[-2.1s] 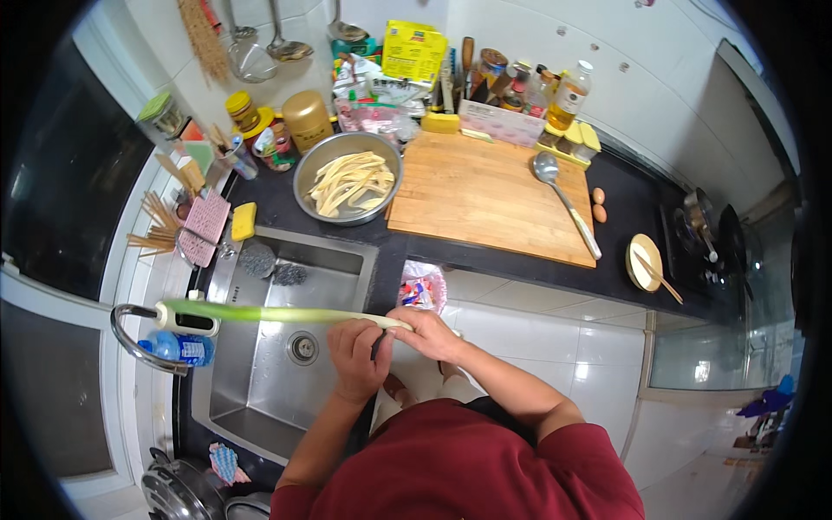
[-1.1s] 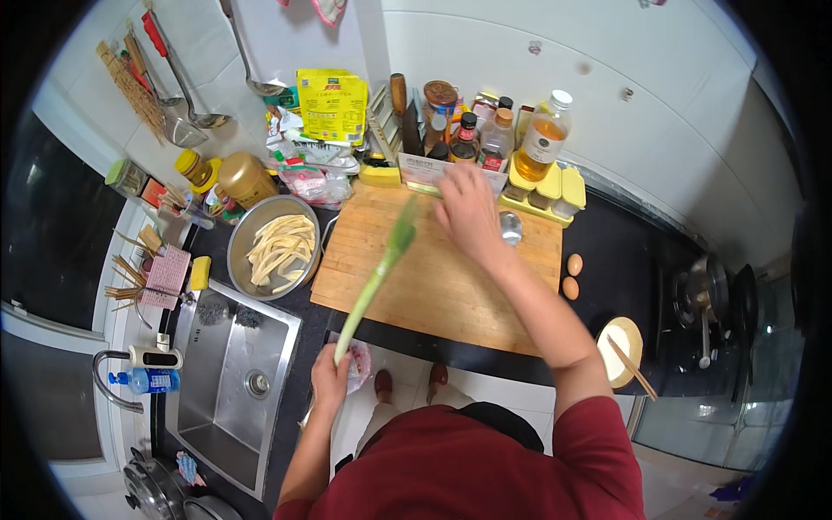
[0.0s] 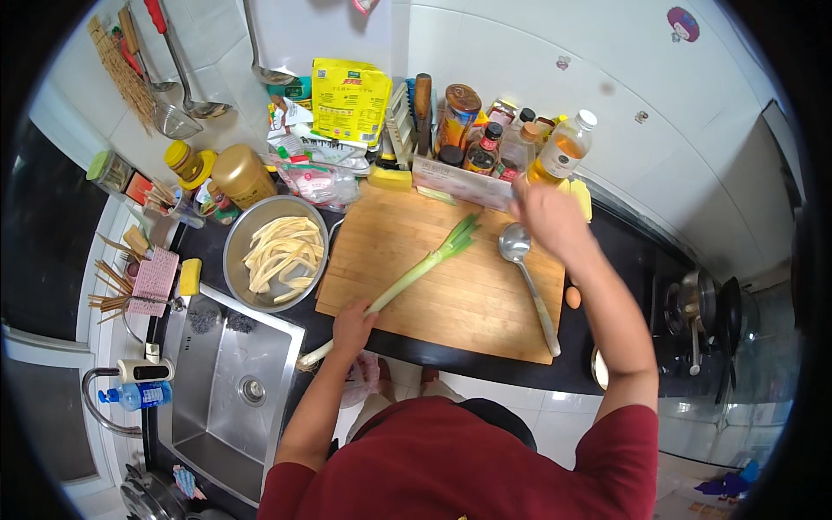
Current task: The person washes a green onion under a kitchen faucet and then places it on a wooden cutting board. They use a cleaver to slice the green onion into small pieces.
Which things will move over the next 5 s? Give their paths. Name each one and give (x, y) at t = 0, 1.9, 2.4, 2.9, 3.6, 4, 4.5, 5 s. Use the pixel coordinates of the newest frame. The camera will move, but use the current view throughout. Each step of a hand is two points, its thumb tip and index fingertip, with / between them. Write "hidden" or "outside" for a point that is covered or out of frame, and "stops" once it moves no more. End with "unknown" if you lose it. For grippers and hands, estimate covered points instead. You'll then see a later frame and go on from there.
long green onion stalk with root end: (386, 296) (372, 305) (344, 336) (347, 341) (346, 346) (367, 318) stops
cleaver with wooden handle: (523, 201) (440, 294) (458, 298) (453, 308) (457, 284) (441, 295) (424, 299) (417, 294)
left hand: (375, 314)/(369, 307) (358, 327)/(352, 319) (361, 330)/(356, 320) (365, 337)/(360, 324) (361, 344)/(359, 326) (382, 313)/(379, 304) stops
right hand: (511, 205)/(523, 197) (472, 323)/(483, 316) (488, 326)/(499, 317) (489, 333)/(496, 319) (489, 315)/(496, 307) (474, 326)/(482, 322) (462, 328)/(464, 326) (453, 322)/(454, 320)

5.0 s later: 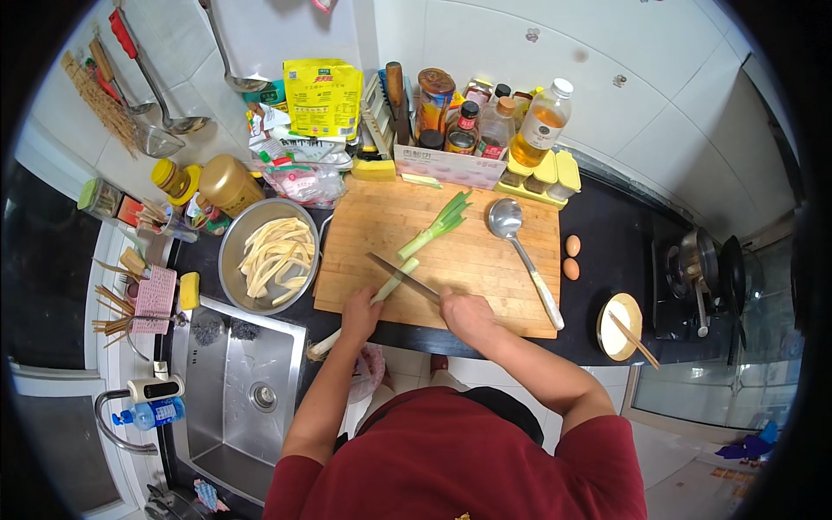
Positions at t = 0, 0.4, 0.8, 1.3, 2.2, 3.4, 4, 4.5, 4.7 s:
long green onion stalk with root end: (364, 308) (364, 311) (322, 339) (306, 346) (360, 326) (369, 343) (378, 519) outside outside
cleaver with wooden handle: (410, 281) (398, 274) (420, 284) (433, 304) (427, 298) stops
left hand: (379, 302)/(375, 293) (380, 309)/(377, 298) (349, 324)/(347, 312) (335, 330)/(331, 316) (397, 343)/(404, 336) (385, 337)/(387, 327) (381, 493)/(375, 492) outside outside
right hand: (449, 304)/(450, 302) (430, 299)/(437, 292) (455, 306)/(462, 295) (469, 317)/(473, 294) (420, 315)/(416, 315) (418, 354)/(392, 338) (404, 480)/(384, 489) outside outside

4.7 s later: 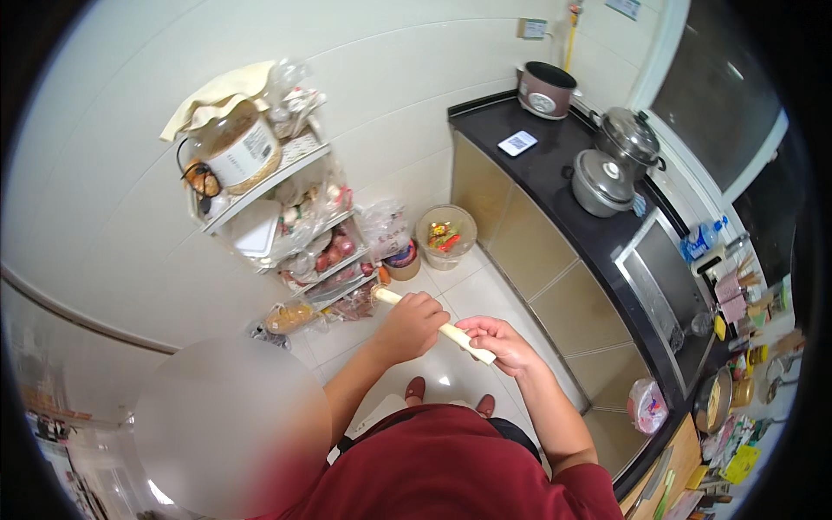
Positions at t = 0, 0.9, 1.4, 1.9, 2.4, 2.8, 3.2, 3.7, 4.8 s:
long green onion stalk with root end: (434, 322) (337, 267) (301, 210) (307, 199) (306, 205) (309, 206) (309, 206) (309, 206) hidden
left hand: (437, 331)/(445, 322) (335, 294)/(330, 276) (321, 307)/(315, 288) (327, 315)/(322, 298) (332, 324)/(327, 307) (346, 318)/(344, 301) (409, 342)/(417, 326) (495, 393)/(507, 381) (643, 458)/(647, 461)
right hand: (471, 343)/(458, 328) (366, 287)/(358, 275) (325, 219)/(316, 211) (317, 211)/(309, 203) (330, 219)/(323, 208) (369, 246)/(362, 232) (465, 302)/(468, 283) (545, 376)/(553, 361) (639, 502)/(644, 501)

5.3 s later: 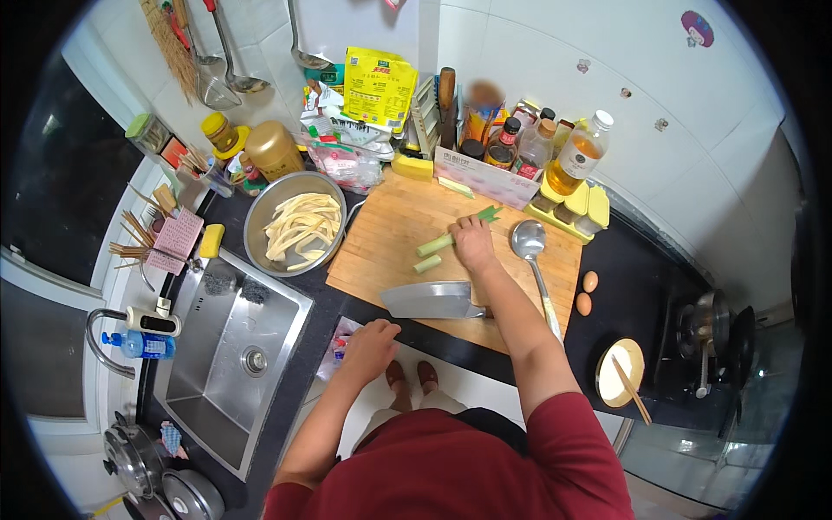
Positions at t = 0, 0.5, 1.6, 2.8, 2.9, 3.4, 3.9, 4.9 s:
leafy green onion top: (456, 234) (367, 290) (344, 335) (211, 401) (203, 407) (201, 404) (203, 400) (197, 410)
short cut green onion segment: (428, 264) (428, 264) (342, 320) (238, 391) (230, 398) (225, 392) (222, 385) (217, 396)
pale tapered green onion piece: (455, 187) (455, 187) (445, 183) (200, 390) (191, 400) (192, 397) (183, 384) (177, 400)
left hand: (396, 346)/(396, 329) (351, 285)/(359, 286) (326, 303)/(329, 310) (214, 380)/(214, 375) (207, 389)/(207, 384) (201, 384)/(203, 380) (198, 374)/(200, 371) (191, 387)/(193, 385)
right hand: (457, 235)/(455, 230) (389, 298)/(385, 284) (452, 194)/(452, 188) (222, 379)/(217, 375) (213, 389)/(208, 384) (208, 383)/(208, 382) (209, 382)/(210, 378) (206, 396)/(206, 393)

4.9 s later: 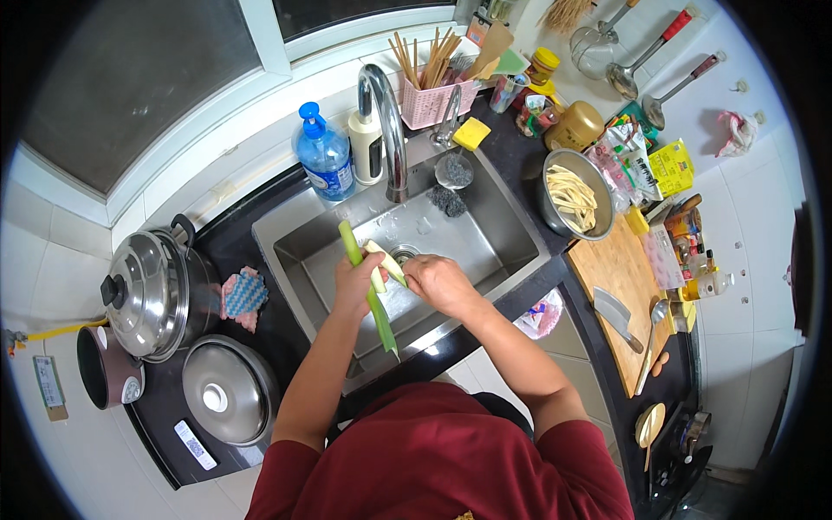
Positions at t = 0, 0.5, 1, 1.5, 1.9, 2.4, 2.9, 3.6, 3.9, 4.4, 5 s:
leafy green onion top: (368, 286) (371, 287) (380, 292) (380, 288) (376, 278) (374, 279) (381, 279) (425, 290) (449, 298) (435, 288) (377, 278)
short cut green onion segment: (377, 279) (380, 285) (393, 292) (392, 290) (387, 280) (386, 279) (392, 279) (437, 290) (460, 297) (449, 286) (388, 270)
pale tapered green onion piece: (387, 263) (391, 268) (407, 285) (407, 282) (404, 270) (401, 268) (400, 262) (446, 283) (469, 290) (457, 277) (391, 255)
peeled green onion skin: hidden hidden hidden hidden hidden hidden (412, 250) (499, 286) (547, 310) hidden hidden
left hand: (382, 254)/(378, 253) (388, 262)/(384, 258) (402, 273)/(408, 265) (402, 270)/(400, 261) (403, 264)/(396, 257) (398, 259)/(393, 254) (401, 259)/(399, 249) (449, 277)/(445, 263) (471, 286)/(467, 272) (453, 279)/(454, 261) (388, 258)/(387, 244)
right hand: (411, 278)/(412, 274) (411, 284)/(409, 280) (419, 256)/(416, 257) (454, 228)/(451, 225) (412, 265)/(410, 267) (409, 260)/(407, 264) (419, 249)/(415, 253) (506, 283)/(507, 287) (551, 309)/(548, 310) (537, 286)/(543, 280) (414, 168)/(410, 140)

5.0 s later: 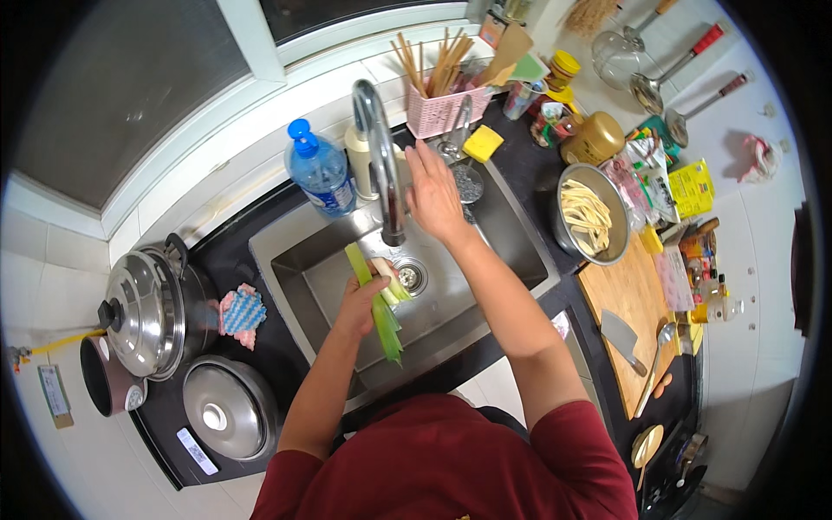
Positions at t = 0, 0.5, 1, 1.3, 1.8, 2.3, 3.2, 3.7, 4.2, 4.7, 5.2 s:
leafy green onion top: (376, 302) (378, 295) (406, 296) (408, 306) (405, 294) (392, 294) (395, 283) (370, 258) (381, 268) stops
white faucet lever: (399, 152) (416, 173) (401, 162) stops
left hand: (388, 281)/(388, 266) (372, 263)/(375, 259) (382, 258)/(394, 259) (393, 262)/(396, 260) (388, 248)/(391, 251) (381, 249)/(381, 250) (381, 259)/(379, 252) (365, 251)/(362, 249) (387, 269)/(381, 257) (392, 274)/(390, 263) (384, 257)/(382, 251)
right hand: (417, 185)/(414, 155) (416, 189)/(413, 170) (395, 272)/(395, 263) (394, 285)/(394, 270) (396, 261)/(390, 269) (389, 267)/(385, 259) (389, 268)/(387, 272) (396, 261)/(388, 281) (389, 271)/(387, 270) (397, 272)/(394, 268) (399, 272)/(396, 277)

